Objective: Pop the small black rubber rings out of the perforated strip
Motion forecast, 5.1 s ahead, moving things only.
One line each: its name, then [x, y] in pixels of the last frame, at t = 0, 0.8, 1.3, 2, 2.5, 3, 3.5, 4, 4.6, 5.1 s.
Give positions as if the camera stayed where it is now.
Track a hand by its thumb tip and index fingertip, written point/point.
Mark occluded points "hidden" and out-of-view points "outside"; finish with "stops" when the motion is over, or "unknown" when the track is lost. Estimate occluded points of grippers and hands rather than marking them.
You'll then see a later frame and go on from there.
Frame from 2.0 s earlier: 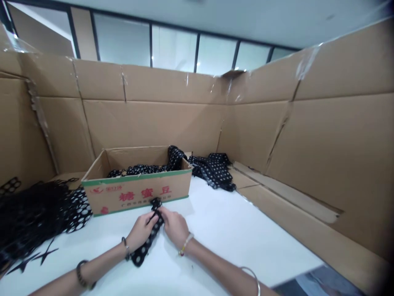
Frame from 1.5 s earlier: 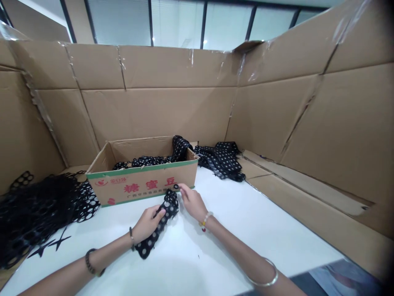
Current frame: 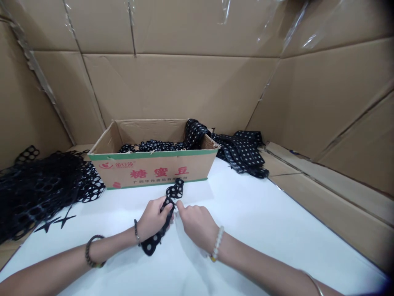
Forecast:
black perforated rubber strip: [163, 218] [161, 213] [162, 216] [166, 208] [166, 210] [168, 209] [165, 209] [168, 207] [168, 209] [170, 211]
left hand: [173, 201]/[171, 210] [171, 197]/[169, 205] [172, 202]/[172, 211] [174, 196]/[171, 203] [170, 197]/[172, 204] [169, 199]/[167, 209] [169, 198]/[167, 207] [169, 196]/[170, 204] [168, 200]/[167, 208] [177, 209]/[178, 204]
right hand: [191, 214]/[181, 209] [179, 205]/[181, 208] [180, 206]/[179, 205] [189, 188]/[184, 190] [180, 203]/[184, 206] [185, 206]/[178, 205] [189, 197]/[184, 195] [182, 203]/[184, 207] [188, 207]/[181, 205] [181, 203]/[182, 205]

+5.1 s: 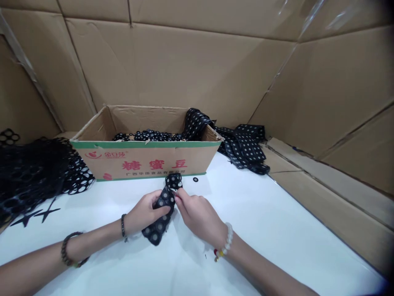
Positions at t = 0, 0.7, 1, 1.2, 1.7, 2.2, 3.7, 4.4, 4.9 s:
black perforated rubber strip: [164, 206] [167, 203] [166, 201] [164, 199] [163, 202] [167, 194] [168, 196] [166, 196] [169, 195]
reddish pointed pick tool: hidden hidden hidden [176, 192] [170, 201] [178, 190] [178, 191] [173, 200] [175, 198]
left hand: [172, 205]/[173, 199] [167, 201]/[165, 213] [164, 198]/[163, 210] [165, 194]/[164, 205] [165, 198]/[162, 209] [167, 194]/[165, 203] [164, 196]/[160, 206] [164, 195]/[162, 204] [165, 201]/[154, 210]
right hand: [177, 199]/[178, 201] [183, 210]/[176, 208] [182, 205]/[177, 203] [187, 201]/[184, 203] [182, 210]/[176, 211] [188, 200]/[183, 201] [186, 200]/[183, 202] [179, 206]/[179, 212] [176, 208]/[172, 209]

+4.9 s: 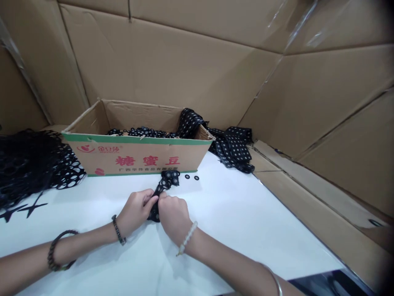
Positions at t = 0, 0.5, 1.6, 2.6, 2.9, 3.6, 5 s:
left hand: [158, 196]/[147, 205] [160, 190]/[155, 199] [159, 189]/[155, 196] [160, 193]/[155, 202] [159, 196]/[154, 206] [161, 194]/[152, 203] [163, 195]/[158, 203]
right hand: [169, 203]/[164, 204] [177, 196]/[179, 204] [174, 204]/[168, 204] [175, 205]/[169, 204] [175, 208]/[168, 206] [172, 192]/[174, 201] [161, 187]/[159, 197]

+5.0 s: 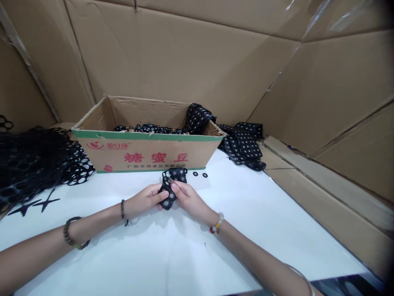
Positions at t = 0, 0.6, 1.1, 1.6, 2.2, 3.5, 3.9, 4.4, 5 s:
black perforated rubber strip: [170, 187] [171, 199] [170, 192] [169, 192] [168, 189] [168, 186] [166, 187] [166, 186] [167, 183]
reddish pointed pick tool: hidden hidden [188, 195] [186, 194] [187, 183] [175, 188] [174, 190] [173, 191] [171, 193]
left hand: [174, 192]/[168, 200] [176, 209]/[172, 218] [170, 199]/[172, 209] [171, 198]/[171, 207] [171, 195]/[169, 204] [172, 188]/[170, 197] [168, 193]/[162, 205] [166, 188]/[161, 201] [172, 197]/[172, 198]
right hand: [171, 184]/[169, 194] [175, 183]/[176, 194] [182, 176]/[182, 189] [182, 177]/[180, 194] [172, 193]/[182, 193] [181, 191]/[182, 195] [187, 200]/[178, 200] [193, 188]/[187, 185] [187, 201]/[181, 201]

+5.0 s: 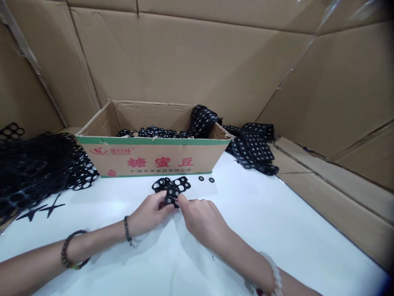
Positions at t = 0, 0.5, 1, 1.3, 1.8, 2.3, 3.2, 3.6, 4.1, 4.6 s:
black perforated rubber strip: [171, 189] [171, 189] [172, 190] [172, 189] [170, 190] [171, 188] [169, 191] [169, 188] [169, 189] [170, 202]
reddish pointed pick tool: [176, 200] [178, 199] [180, 197] [181, 197] [186, 192] [190, 187] hidden hidden [216, 195] [216, 195]
left hand: [176, 205]/[176, 205] [171, 196]/[170, 213] [169, 195]/[165, 210] [168, 193]/[164, 209] [172, 210]/[166, 220] [169, 195]/[167, 209] [170, 205]/[162, 218] [166, 196]/[164, 212] [170, 199]/[167, 213] [172, 216]/[166, 233]
right hand: [192, 209]/[186, 209] [190, 211]/[182, 207] [198, 200]/[191, 195] [187, 201]/[190, 209] [186, 213]/[178, 210] [193, 191]/[193, 196] [184, 213]/[177, 214] [204, 197]/[197, 197] [192, 192]/[191, 186] [235, 157]/[230, 165]

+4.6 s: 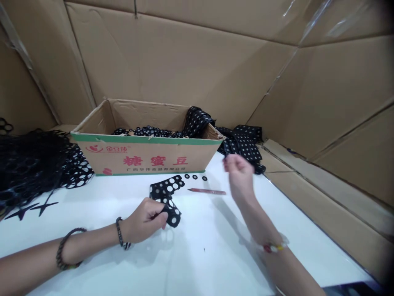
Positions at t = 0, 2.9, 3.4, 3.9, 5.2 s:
black perforated rubber strip: [165, 197] hidden hidden [144, 187] [144, 187]
small black rubber ring: hidden hidden hidden [172, 117] [164, 109]

